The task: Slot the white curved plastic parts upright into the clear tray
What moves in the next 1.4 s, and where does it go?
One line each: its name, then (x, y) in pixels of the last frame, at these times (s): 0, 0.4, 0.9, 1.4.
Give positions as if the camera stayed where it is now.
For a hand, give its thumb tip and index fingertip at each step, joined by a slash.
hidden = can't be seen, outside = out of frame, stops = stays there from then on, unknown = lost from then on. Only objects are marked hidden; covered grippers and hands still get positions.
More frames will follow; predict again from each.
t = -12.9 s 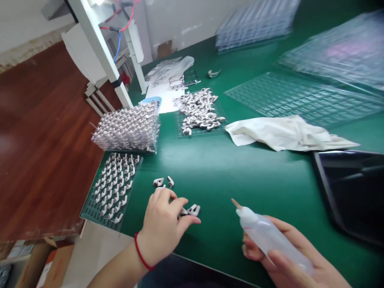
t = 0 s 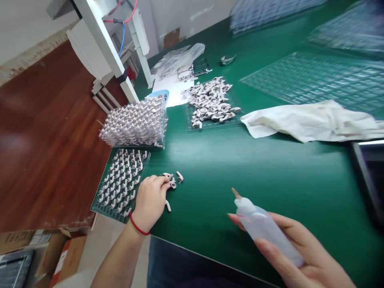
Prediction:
translucent glue bottle: (267, 232) (265, 232) (258, 248) (250, 266)
white curved plastic part: (170, 182) (184, 206) (188, 223) (188, 223)
left hand: (167, 184)/(171, 183) (177, 205)/(184, 208) (182, 227)/(190, 224) (182, 227)/(189, 225)

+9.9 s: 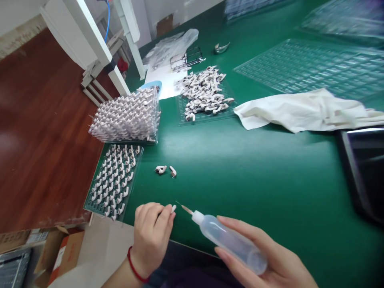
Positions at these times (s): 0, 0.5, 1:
translucent glue bottle: (230, 241) (221, 244) (219, 244)
right hand: (221, 244)/(219, 223) (211, 246)/(206, 226) (211, 244)/(205, 225)

